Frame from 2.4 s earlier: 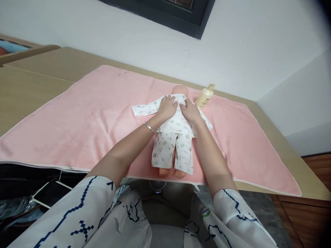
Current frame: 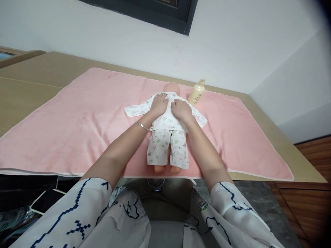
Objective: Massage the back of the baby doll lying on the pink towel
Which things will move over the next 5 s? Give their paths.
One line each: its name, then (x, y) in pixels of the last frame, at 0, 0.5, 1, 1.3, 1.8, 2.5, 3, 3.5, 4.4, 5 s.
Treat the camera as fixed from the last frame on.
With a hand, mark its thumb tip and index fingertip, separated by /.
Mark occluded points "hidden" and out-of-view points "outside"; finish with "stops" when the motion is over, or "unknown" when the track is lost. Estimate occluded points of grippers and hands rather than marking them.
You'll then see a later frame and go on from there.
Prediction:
left hand: (166, 98)/(168, 96) (169, 102)/(170, 97) (172, 105)/(172, 99) (169, 101)/(169, 96) (171, 101)/(169, 95) (170, 101)/(168, 95) (170, 101)/(168, 96) (171, 105)/(167, 104) (171, 101)/(169, 104) (168, 101)/(169, 96)
right hand: (173, 102)/(172, 105) (174, 102)/(174, 96) unknown

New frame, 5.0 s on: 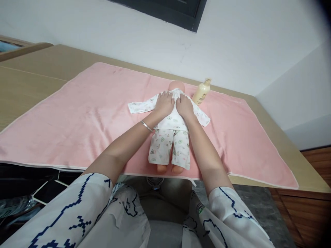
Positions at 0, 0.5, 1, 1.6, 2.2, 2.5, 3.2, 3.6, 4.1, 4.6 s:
left hand: (172, 99)/(173, 94) (171, 99)/(174, 94) (172, 99)/(173, 94) (172, 99)/(173, 94) (182, 73)/(189, 77) (186, 68)/(195, 77) (186, 73)/(198, 83) (171, 71)/(188, 82) unknown
right hand: (179, 98)/(177, 98) (178, 96)/(176, 90) (179, 97)/(178, 89) (178, 100)/(174, 94) (209, 81)/(214, 70) (204, 79)/(209, 71) (207, 82)/(207, 73) (179, 79)/(182, 68) (168, 88)/(180, 57) (179, 92)/(179, 62)

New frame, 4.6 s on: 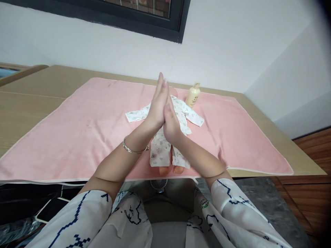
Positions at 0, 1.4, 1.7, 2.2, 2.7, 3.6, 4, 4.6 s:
left hand: (167, 83)/(166, 75) (165, 90)/(172, 93) (156, 93)/(165, 95) (161, 100)/(167, 101) (162, 101)/(167, 102) (168, 108)/(168, 103) (166, 105)/(165, 100) (167, 105)/(165, 101)
right hand: (168, 100)/(166, 76) (166, 95)/(161, 88) (165, 109)/(161, 104) (166, 109)/(166, 102) (164, 110)/(160, 107) (172, 105)/(174, 99) (171, 107)/(169, 107) (171, 107)/(169, 106)

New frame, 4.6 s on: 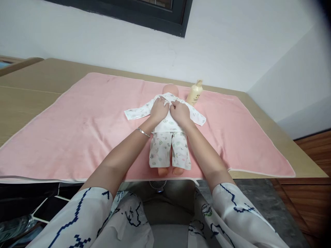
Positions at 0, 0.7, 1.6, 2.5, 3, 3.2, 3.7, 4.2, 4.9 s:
left hand: (167, 103)/(165, 98) (168, 103)/(165, 98) (169, 108)/(172, 102) (168, 103)/(169, 102) (169, 104)/(169, 99) (169, 103)/(169, 99) (168, 104)/(168, 99) (168, 104)/(168, 99) (170, 106)/(169, 107)
right hand: (172, 105)/(169, 104) (171, 103)/(173, 98) (174, 103)/(171, 100) (172, 104)/(171, 105) (174, 102)/(173, 98) (173, 102)/(173, 97) (174, 102)/(174, 99) (174, 103)/(173, 101) (175, 103)/(172, 102)

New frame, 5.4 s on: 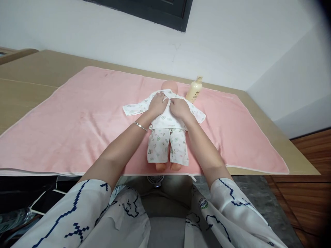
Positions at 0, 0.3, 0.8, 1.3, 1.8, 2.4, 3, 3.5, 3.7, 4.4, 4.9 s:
left hand: (167, 99)/(166, 94) (169, 102)/(169, 104) (167, 101)/(168, 100) (167, 102)/(167, 94) (168, 102)/(168, 94) (167, 102)/(167, 96) (166, 100)/(166, 95) (165, 101)/(166, 96) (165, 102)/(166, 96) (175, 72)/(180, 76) (183, 71)/(190, 76)
right hand: (172, 102)/(169, 105) (173, 99)/(172, 95) (172, 101)/(171, 98) (173, 102)/(170, 103) (171, 100)/(173, 94) (173, 100)/(174, 96) (174, 96)/(174, 89) (170, 100)/(168, 93) (172, 100)/(171, 91) (203, 82)/(208, 71) (197, 85)/(195, 77)

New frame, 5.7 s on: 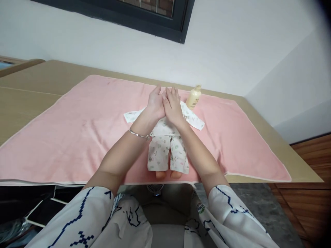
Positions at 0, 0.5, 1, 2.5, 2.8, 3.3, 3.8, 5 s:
left hand: (159, 82)/(174, 89) (172, 93)/(174, 79) (190, 102)/(195, 85) (159, 95)/(164, 97) (163, 100)/(166, 99) (157, 98)/(165, 100) (161, 98)/(166, 102) (164, 103)/(166, 102)

